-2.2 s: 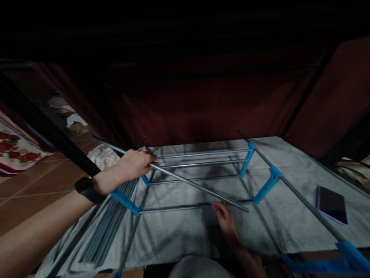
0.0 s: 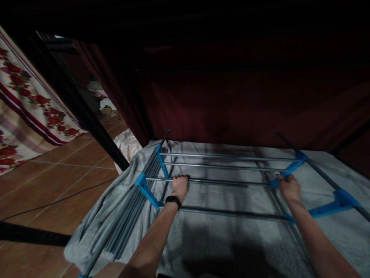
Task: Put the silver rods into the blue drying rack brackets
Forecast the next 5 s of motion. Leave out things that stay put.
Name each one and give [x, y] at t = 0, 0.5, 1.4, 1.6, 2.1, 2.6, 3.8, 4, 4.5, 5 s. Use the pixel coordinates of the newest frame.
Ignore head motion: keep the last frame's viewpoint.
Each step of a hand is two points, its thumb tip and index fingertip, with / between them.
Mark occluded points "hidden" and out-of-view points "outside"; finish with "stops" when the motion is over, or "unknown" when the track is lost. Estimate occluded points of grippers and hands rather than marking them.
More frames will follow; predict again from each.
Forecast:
silver metal rod: [195, 181] [194, 182] [202, 193] [205, 191] [215, 188] [216, 189] [219, 208] [217, 212] [207, 211] [210, 217]
left hand: [184, 184]/[187, 180] [182, 183]/[186, 179] [191, 190]/[198, 191] [189, 200]/[188, 195] [157, 203]/[155, 205] [159, 194]/[160, 195] [204, 216]/[217, 206] [203, 216]/[215, 211] [201, 214]/[205, 212] [200, 219]/[205, 216]
right hand: [277, 176]/[281, 179] [272, 174]/[277, 175] [245, 207]/[234, 199] [247, 204]/[238, 199] [252, 207]/[246, 202] [252, 206]/[247, 201] [259, 228]/[250, 221] [262, 229]/[253, 223] [271, 224]/[268, 221] [262, 220]/[261, 220]

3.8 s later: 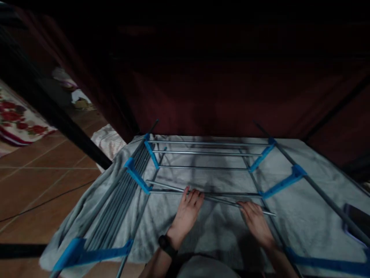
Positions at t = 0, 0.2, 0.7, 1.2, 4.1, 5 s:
silver metal rod: [207, 197] [205, 201] [195, 201] [198, 206] [208, 200] [168, 170]
left hand: [193, 206]/[205, 195] [192, 206]/[203, 200] [189, 204]/[194, 202] [189, 209]/[194, 206] [173, 188]/[173, 189] [213, 194]/[210, 188]
right hand: [242, 210]/[235, 205] [244, 211]/[237, 206] [252, 205]/[250, 204] [245, 203]/[244, 203] unknown

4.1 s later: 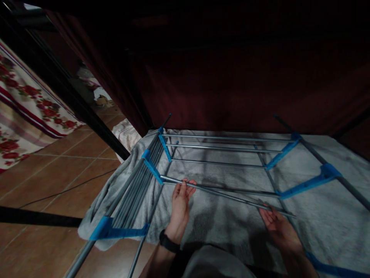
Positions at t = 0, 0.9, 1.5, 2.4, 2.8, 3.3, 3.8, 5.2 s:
silver metal rod: [221, 195] [181, 162] [250, 124] [213, 188] [208, 197] [225, 200] stops
left hand: [186, 180]/[186, 182] [226, 189]/[223, 182] [216, 180]/[218, 172] [196, 194]/[203, 190] [195, 200]/[205, 196] [191, 198]/[197, 195] [176, 193]/[179, 190] [179, 187]/[177, 188]

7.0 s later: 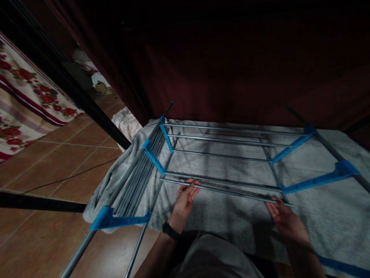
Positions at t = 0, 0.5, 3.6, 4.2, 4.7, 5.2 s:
silver metal rod: [222, 192] [220, 191] [213, 183] [199, 174] [180, 165] [172, 152]
left hand: [195, 184]/[191, 183] [195, 182]/[191, 184] [221, 182]/[216, 182] [224, 178]/[218, 179] [221, 178]/[214, 177] [223, 182]/[215, 177]

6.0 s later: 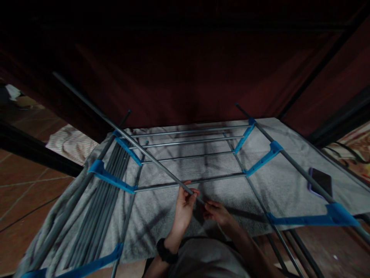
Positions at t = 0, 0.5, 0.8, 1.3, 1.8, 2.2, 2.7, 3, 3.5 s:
silver metal rod: [145, 152] [143, 135] [149, 132] [179, 137] [188, 171] [192, 184] [193, 190] [199, 189] [193, 190]
left hand: [196, 192]/[190, 184] [190, 194]/[184, 180] [182, 195]/[180, 185] [163, 197]/[163, 198] [153, 208]/[155, 198] [153, 209]/[159, 198] [150, 205]/[161, 198] [153, 202]/[162, 197] [148, 197]/[151, 196]
right hand: [205, 204]/[203, 207] [208, 199]/[205, 200] [210, 196]/[207, 197] [214, 188]/[212, 187] [218, 180]/[217, 178] [226, 175]/[226, 173] [236, 176]/[233, 176] [239, 178]/[240, 182] [240, 179]/[241, 185]

